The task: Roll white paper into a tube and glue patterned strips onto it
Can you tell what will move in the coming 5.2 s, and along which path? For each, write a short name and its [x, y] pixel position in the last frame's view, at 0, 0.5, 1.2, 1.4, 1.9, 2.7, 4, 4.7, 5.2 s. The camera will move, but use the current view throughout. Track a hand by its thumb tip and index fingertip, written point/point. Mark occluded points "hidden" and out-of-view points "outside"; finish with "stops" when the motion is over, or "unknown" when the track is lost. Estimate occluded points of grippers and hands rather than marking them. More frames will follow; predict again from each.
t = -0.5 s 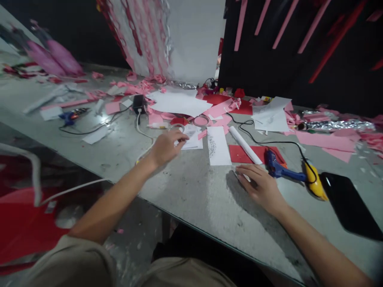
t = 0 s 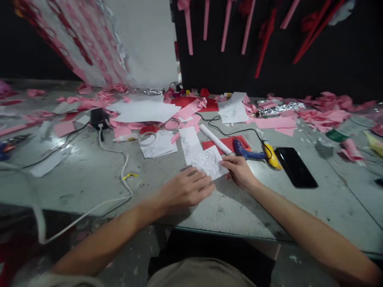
patterned white paper sheet: [209, 163] [219, 158] [216, 159] [215, 158] [207, 152] [217, 154] [218, 156] [217, 157] [217, 161]
left hand: [206, 188]/[211, 187] [212, 170]/[215, 158] [200, 170]/[215, 163] [201, 163]/[215, 163] [201, 149]/[204, 148] [200, 149]/[196, 142] [197, 151]/[189, 139] [193, 144]/[194, 145] [209, 175]/[213, 172]
right hand: [218, 162]/[219, 165] [222, 156]/[221, 159] [219, 157]/[214, 159] [218, 156]/[214, 154] [220, 160]/[218, 149] [225, 156]/[225, 161] [225, 156]/[227, 163] [224, 157]/[226, 164] [220, 160]/[222, 166]

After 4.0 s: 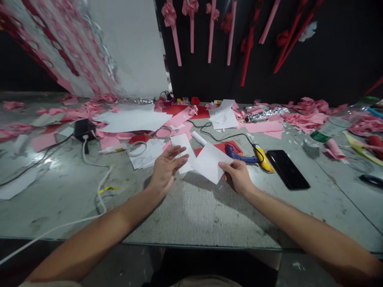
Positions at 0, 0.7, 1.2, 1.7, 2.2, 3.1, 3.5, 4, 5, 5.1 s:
patterned white paper sheet: [211, 163] [210, 164] [210, 169] [208, 175] [211, 190] [212, 190] [212, 190] [211, 191] [209, 190] [208, 188]
left hand: [188, 159]/[180, 147] [184, 152]/[185, 154] [203, 184]/[207, 180] [205, 179]/[207, 181] [208, 181]/[207, 184] [208, 180]/[206, 189] [207, 180]/[205, 189] [207, 177]/[202, 190] [204, 174]/[201, 185] [204, 173]/[201, 183]
right hand: [218, 163]/[221, 170] [216, 164]/[219, 170] [213, 167]/[216, 173] [208, 179]/[206, 176] [206, 183]/[203, 186] [205, 183]/[205, 188] [205, 184]/[204, 188] [208, 178]/[212, 190] [209, 175]/[221, 190] [209, 177]/[222, 191]

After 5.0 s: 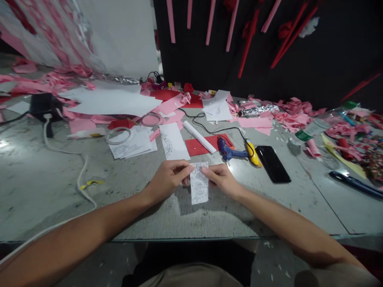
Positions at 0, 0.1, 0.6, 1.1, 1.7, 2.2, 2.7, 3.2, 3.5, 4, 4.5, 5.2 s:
patterned white paper sheet: [199, 183] [199, 182] [199, 180] [198, 176] [198, 176] [197, 169] [195, 164] [198, 159] [202, 162] [199, 169] [201, 167] [195, 161]
left hand: [196, 168]/[192, 179] [195, 166]/[192, 176] [194, 165]/[191, 174] [193, 163]/[189, 173] [192, 162]/[188, 173] [188, 157]/[188, 167] [184, 155]/[183, 164] [188, 155]/[187, 163] [193, 158]/[193, 163] [194, 175]/[197, 165] [195, 175]/[195, 171] [192, 166]/[191, 159]
right hand: [201, 169]/[212, 184] [200, 170]/[212, 185] [200, 170]/[212, 185] [199, 171]/[212, 186] [200, 170]/[212, 186] [199, 170]/[208, 186] [201, 169]/[203, 183] [208, 159]/[209, 175] [207, 158]/[207, 165] [204, 164]/[203, 166] [206, 160]/[201, 159] [203, 170]/[201, 145]

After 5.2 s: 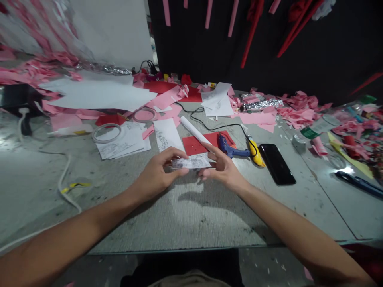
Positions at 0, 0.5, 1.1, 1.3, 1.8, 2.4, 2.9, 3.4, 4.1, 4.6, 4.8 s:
patterned white paper sheet: [193, 162] [192, 165] [192, 168] [195, 167] [196, 168] [196, 170] [194, 172] [194, 174] stops
left hand: [188, 169]/[188, 160] [191, 170]/[194, 162] [192, 170]/[196, 163] [191, 170]/[194, 164] [194, 171]/[197, 168] [192, 169]/[195, 171] [191, 170]/[196, 173] [191, 172]/[194, 177] [190, 173]/[191, 179] [192, 175]/[190, 180] [192, 175]/[189, 181]
right hand: [201, 173]/[200, 144] [198, 173]/[195, 163] [200, 166]/[199, 172] [198, 172]/[196, 167] [200, 169]/[198, 173] [199, 170]/[197, 175] [198, 171]/[198, 177] [197, 172]/[197, 178] [198, 172]/[195, 180] stops

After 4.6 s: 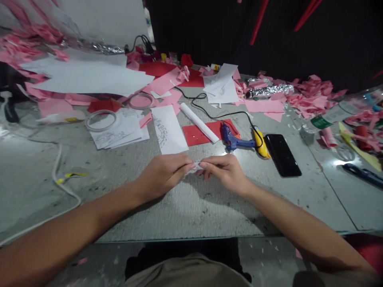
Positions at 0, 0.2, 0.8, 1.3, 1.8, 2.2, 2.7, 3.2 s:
patterned white paper sheet: [196, 167] [196, 167] [197, 170] [195, 167] [203, 163] [202, 161] [200, 158] [202, 157]
left hand: [193, 166]/[191, 171] [193, 166]/[189, 173] [193, 169]/[190, 175] [194, 168]/[180, 178] [194, 165]/[190, 178] [197, 164]/[190, 178] [195, 161]/[189, 174] [194, 160]/[185, 175]
right hand: [200, 164]/[197, 173] [199, 166]/[197, 174] [198, 169]/[196, 177] [200, 166]/[199, 174] [193, 176]/[196, 174] [204, 160]/[201, 173] [213, 150]/[211, 165] [207, 152]/[207, 164]

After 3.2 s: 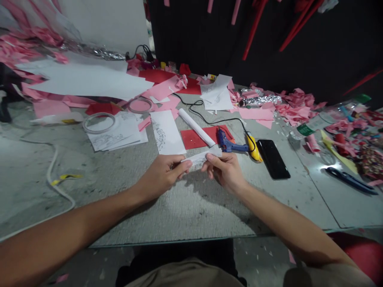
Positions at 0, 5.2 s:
patterned white paper sheet: [200, 159] [207, 152]
left hand: [193, 162]/[184, 177] [173, 154]/[197, 165]

